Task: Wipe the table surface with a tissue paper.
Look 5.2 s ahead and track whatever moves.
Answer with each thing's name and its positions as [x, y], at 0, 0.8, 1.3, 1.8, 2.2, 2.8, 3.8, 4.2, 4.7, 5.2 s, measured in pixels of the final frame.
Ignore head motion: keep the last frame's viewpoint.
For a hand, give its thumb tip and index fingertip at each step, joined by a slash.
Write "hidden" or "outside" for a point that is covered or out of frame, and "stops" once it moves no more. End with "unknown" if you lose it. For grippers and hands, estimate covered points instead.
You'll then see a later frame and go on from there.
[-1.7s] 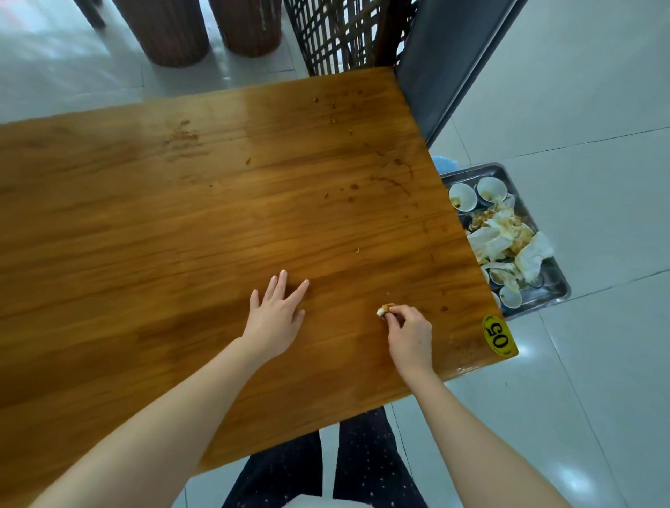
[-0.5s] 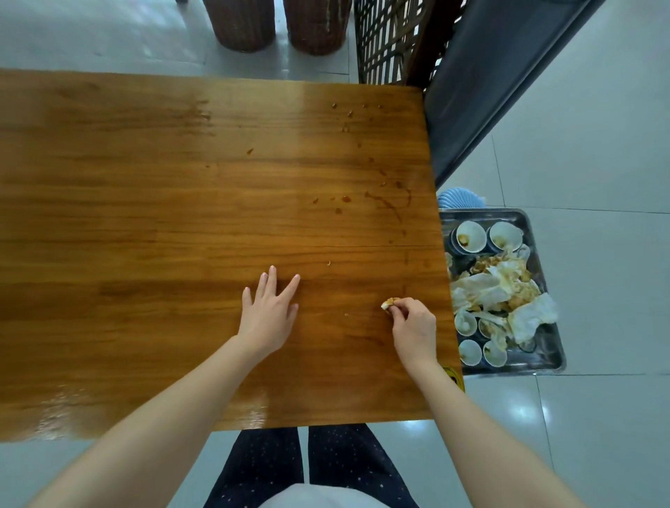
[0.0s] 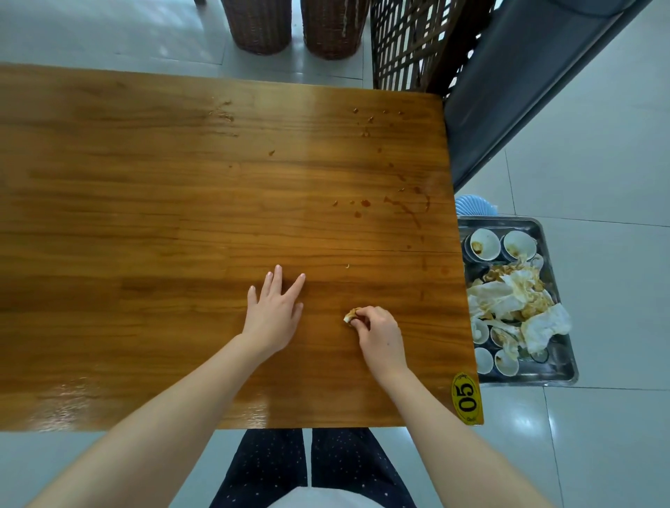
crumpled stained tissue: [352, 314] [349, 266] [420, 300] [439, 263] [412, 257] [337, 256] [412, 227] [391, 204] [326, 218] [363, 196]
left hand: [300, 299]/[300, 268] [285, 280]/[285, 250] [305, 276]/[306, 247] [310, 271]/[310, 243] [314, 266]/[312, 238] [292, 265]/[289, 236] [305, 256]/[302, 230] [292, 238]/[286, 213] [292, 226]/[288, 203] [295, 228]/[290, 205]
right hand: [354, 318]/[354, 312] [353, 266]/[352, 257] [425, 302]/[426, 294] [443, 265]/[442, 261] [417, 258]/[415, 253] [342, 258]/[340, 247] [416, 227]/[415, 224] [394, 204]/[393, 200] [332, 217]/[329, 212] [367, 198]/[366, 193]

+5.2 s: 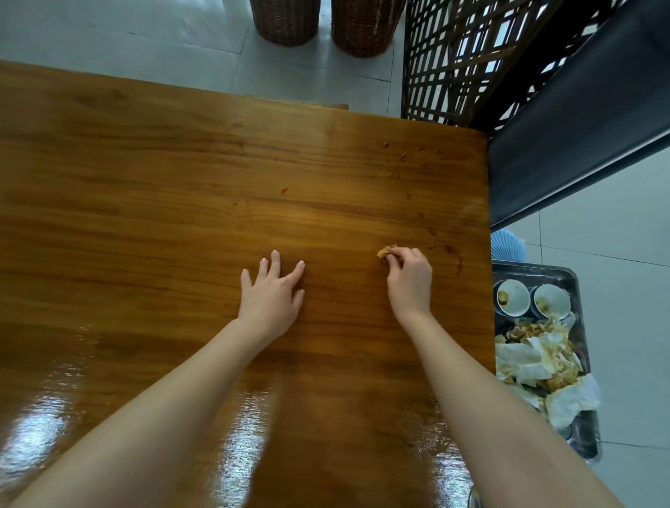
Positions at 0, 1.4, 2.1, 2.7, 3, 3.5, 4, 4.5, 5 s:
crumpled stained tissue: [386, 251] [405, 206] [382, 144] [457, 154] [402, 140] [346, 176] [285, 190] [246, 184] [239, 135]
left hand: [304, 285]/[301, 255] [341, 247]/[341, 221] [339, 247]/[342, 219] [338, 246]/[341, 219] [339, 245]/[341, 220] [337, 249]/[342, 220] [238, 260]/[237, 227] [182, 256]/[182, 225] [167, 228]/[169, 210]
right hand: [391, 255]/[389, 247] [409, 208]/[409, 202] [386, 142]/[387, 138] [465, 152]/[462, 153] [407, 139]/[403, 140] [354, 174]/[350, 172] [293, 188]/[290, 186] [252, 183]/[250, 182] [242, 133]/[241, 134]

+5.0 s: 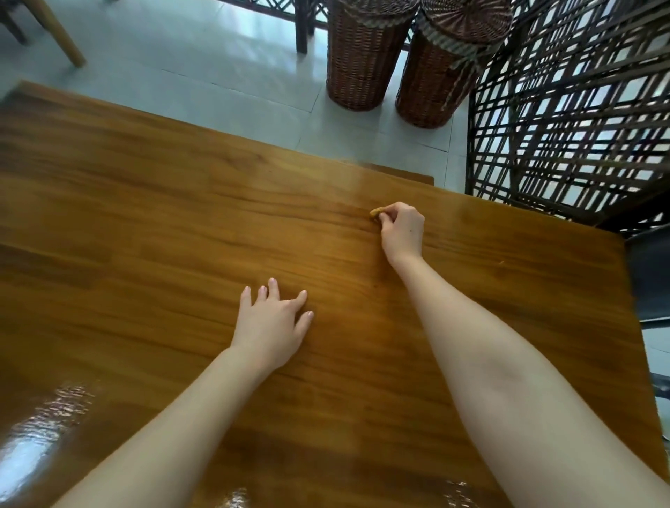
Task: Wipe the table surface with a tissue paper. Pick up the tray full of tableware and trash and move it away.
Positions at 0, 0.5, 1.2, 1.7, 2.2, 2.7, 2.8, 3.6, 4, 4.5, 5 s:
crumpled stained tissue: [378, 212] [362, 202] [322, 240] [412, 261] [482, 342] [617, 481] outside outside outside stops
left hand: [310, 308]/[304, 284] [315, 308]/[303, 283] [317, 306]/[304, 284] [306, 323]/[302, 283] [404, 409]/[401, 357] outside outside outside outside outside outside
right hand: [383, 211]/[379, 211] [360, 202]/[357, 202] [329, 237]/[326, 232] [425, 270]/[421, 266] [559, 412]/[551, 400] outside outside outside outside outside outside

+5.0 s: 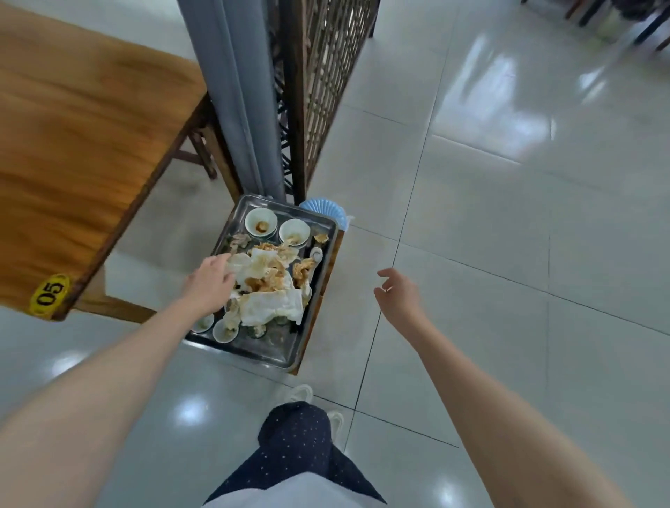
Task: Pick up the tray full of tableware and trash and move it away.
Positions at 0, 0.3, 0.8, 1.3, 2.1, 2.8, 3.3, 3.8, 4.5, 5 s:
crumpled stained tissue: [303, 269] [303, 269] [303, 269] [303, 269] [303, 269] [303, 269] [303, 269] [303, 270] [334, 261] [375, 206]
metal tray of tableware and trash: [266, 280] [266, 280] [266, 280] [266, 280] [266, 280] [266, 280] [266, 280] [270, 281] [295, 283] [322, 219]
left hand: [232, 270]/[227, 255] [237, 275]/[230, 260] [231, 291]/[220, 286] [232, 304]/[217, 303] [266, 335]/[248, 339] [238, 359]/[215, 361] [246, 351]/[217, 347] [241, 348]/[221, 347] [259, 369]/[231, 379] [245, 305]/[214, 287]
right hand: [380, 286]/[379, 272] [379, 265]/[375, 253] [379, 207]/[371, 200] [348, 205]/[339, 205] [315, 209]/[306, 211] [295, 207]/[282, 202] [293, 216]/[278, 201] [291, 213]/[279, 203] [315, 193]/[296, 178] [372, 130]/[355, 107]

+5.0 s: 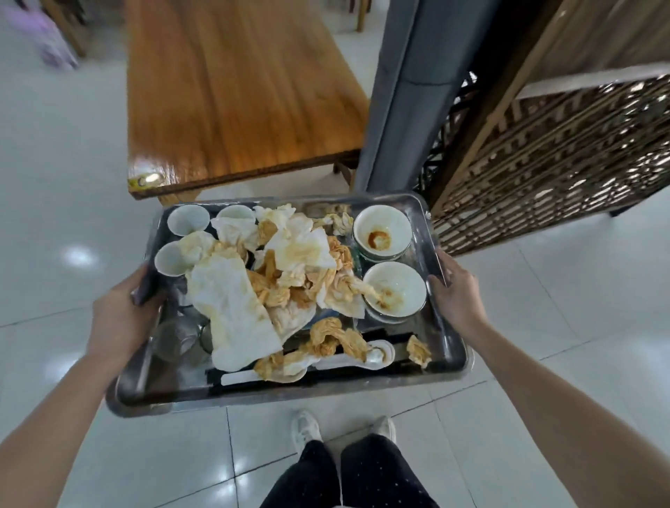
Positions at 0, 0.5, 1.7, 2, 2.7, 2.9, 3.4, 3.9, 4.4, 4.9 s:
crumpled stained tissue: [336, 335] [504, 360] outside outside outside outside outside outside outside outside
metal tray of tableware and trash: [293, 297] [475, 304] outside outside outside outside outside outside outside outside
left hand: [164, 291]/[161, 257] [347, 251]/[350, 226] outside outside outside outside outside outside outside outside
right hand: [430, 278]/[434, 247] [630, 349]/[649, 318] outside outside outside outside outside outside outside outside

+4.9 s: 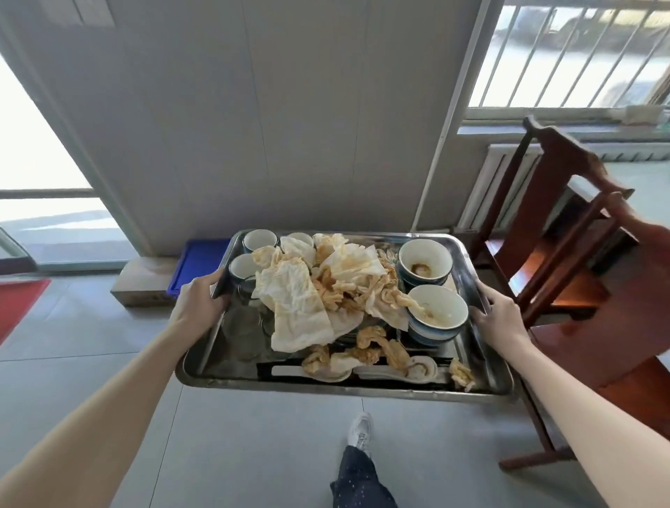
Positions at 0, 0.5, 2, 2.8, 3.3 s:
crumpled stained tissue: [381, 342] [373, 227] [353, 263] [351, 273] [350, 273]
metal tray of tableware and trash: [344, 309] [347, 209] [339, 254] [338, 262] [338, 262]
left hand: [232, 298]/[237, 273] [266, 204]/[265, 183] [294, 252]/[290, 243] [295, 261]/[292, 249] [295, 259]/[291, 250]
right hand: [471, 314]/[473, 283] [432, 204]/[435, 186] [384, 247]/[385, 237] [381, 257]/[383, 248] [380, 256]/[382, 247]

